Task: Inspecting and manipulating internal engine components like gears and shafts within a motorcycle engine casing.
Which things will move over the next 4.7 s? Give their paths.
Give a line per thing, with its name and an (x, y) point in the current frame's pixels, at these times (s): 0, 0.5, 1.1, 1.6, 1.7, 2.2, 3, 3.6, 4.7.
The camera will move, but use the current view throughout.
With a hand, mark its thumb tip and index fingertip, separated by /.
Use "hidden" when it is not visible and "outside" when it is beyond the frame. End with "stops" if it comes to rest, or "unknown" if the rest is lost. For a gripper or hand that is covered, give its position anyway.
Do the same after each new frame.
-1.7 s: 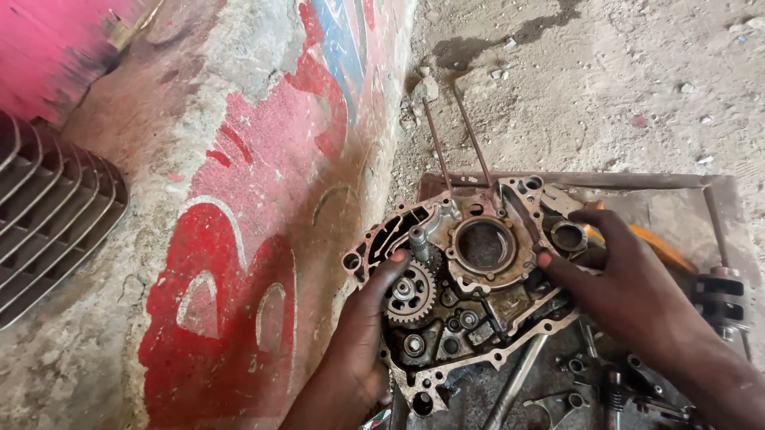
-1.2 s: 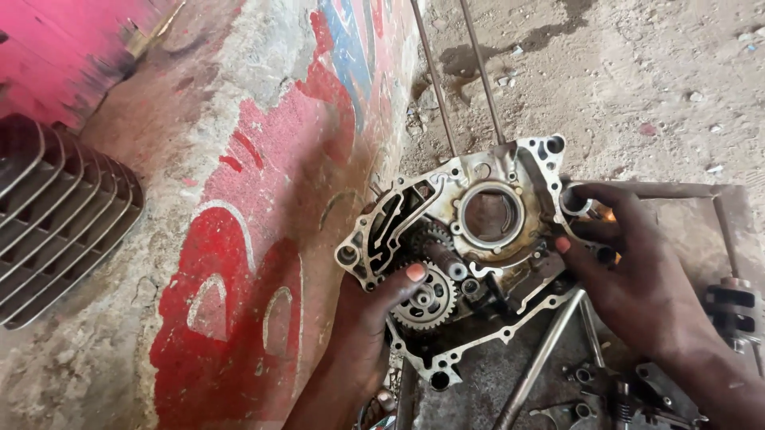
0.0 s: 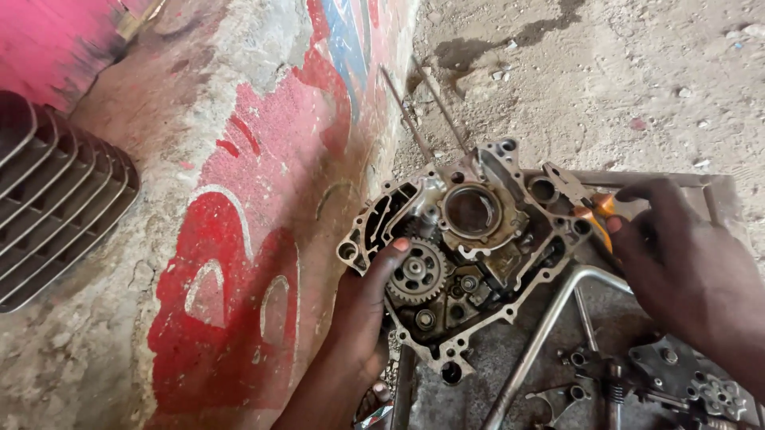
dark metal shift fork: (580, 360) (580, 360) (575, 355) (572, 332) (571, 327) (567, 300) (487, 265) (464, 261) (460, 265)
left hand: (402, 241)/(404, 233) (418, 234)/(417, 227) (406, 236)/(407, 229) (405, 234)/(409, 226) (404, 234)/(408, 227) (402, 236)/(408, 228) (398, 244)/(406, 234) (399, 238)/(407, 227) (398, 231)/(422, 238)
right hand: (616, 223)/(623, 201) (625, 244)/(626, 222) (596, 280)/(595, 262) (575, 292)/(572, 274) (577, 291)/(575, 274) (587, 277)/(581, 257) (499, 279)/(496, 259) (475, 264)/(473, 239) (464, 274)/(457, 259)

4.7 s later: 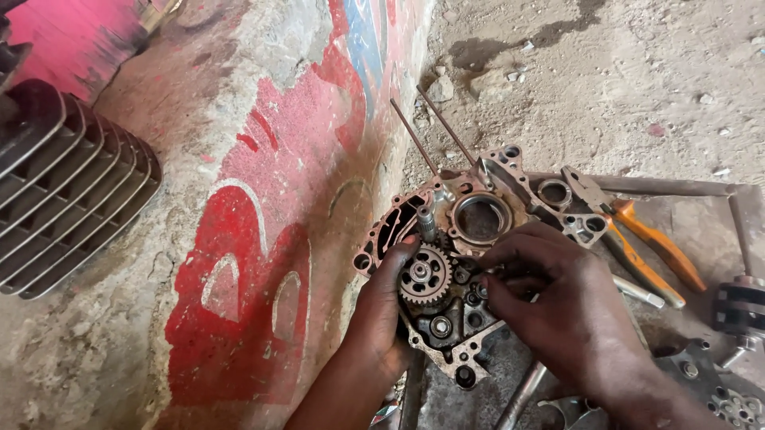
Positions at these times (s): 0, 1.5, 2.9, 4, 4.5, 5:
dark metal shift fork: (475, 269) hidden hidden (457, 270) stops
right hand: (478, 278)/(471, 262) (473, 296)/(459, 272) (465, 292)/(454, 290) (486, 329)/(468, 313) (538, 326)/(514, 304) (585, 299)/(571, 284)

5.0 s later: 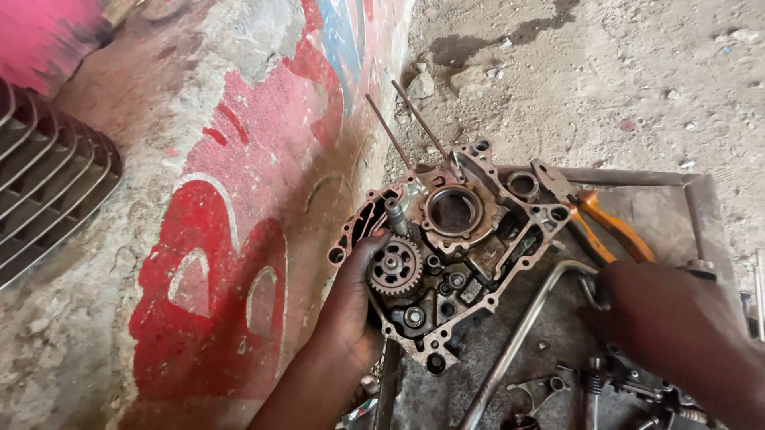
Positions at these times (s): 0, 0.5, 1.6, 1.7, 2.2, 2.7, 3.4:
metal shift fork: (540, 391) (540, 391) (533, 351) (522, 305) (450, 269) (433, 271) (440, 275)
left hand: (395, 218)/(418, 231) (400, 224)/(421, 236) (393, 234)/(408, 245) (395, 233)/(408, 244) (402, 241)/(414, 248) (402, 240)/(411, 240) (402, 238)/(416, 241)
right hand: (555, 287)/(542, 273) (541, 295)/(542, 286) (534, 324)/(566, 328) (510, 315)/(543, 321) (444, 285)/(448, 284) (439, 290)/(430, 276) (456, 283)/(450, 274)

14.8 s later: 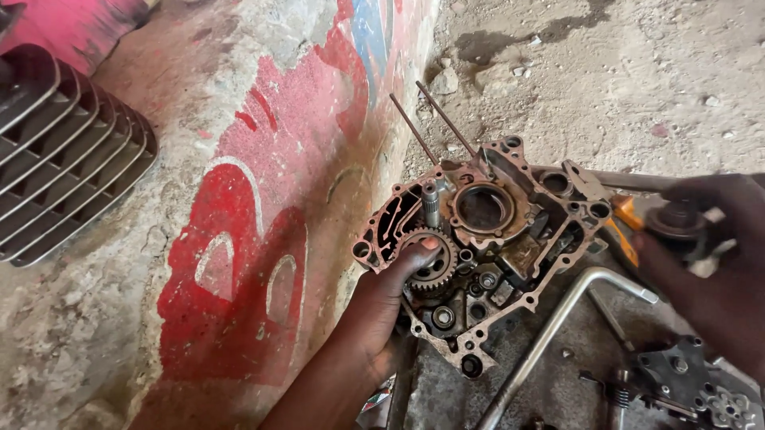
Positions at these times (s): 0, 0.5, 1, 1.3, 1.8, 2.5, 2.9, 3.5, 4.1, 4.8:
grooved gear shift drum: (679, 229) (531, 248) (535, 240) (531, 243) (549, 247) (528, 243) (535, 247) (529, 236) (520, 261) (523, 269)
right hand: (630, 263)/(633, 226) (550, 266)/(556, 226) (549, 250)/(556, 204) (554, 256)/(561, 213) (553, 251)/(559, 206) (543, 257)/(545, 213) (543, 265)/(544, 223) (536, 265)/(533, 219) (535, 278)/(526, 235) (526, 297)/(511, 257)

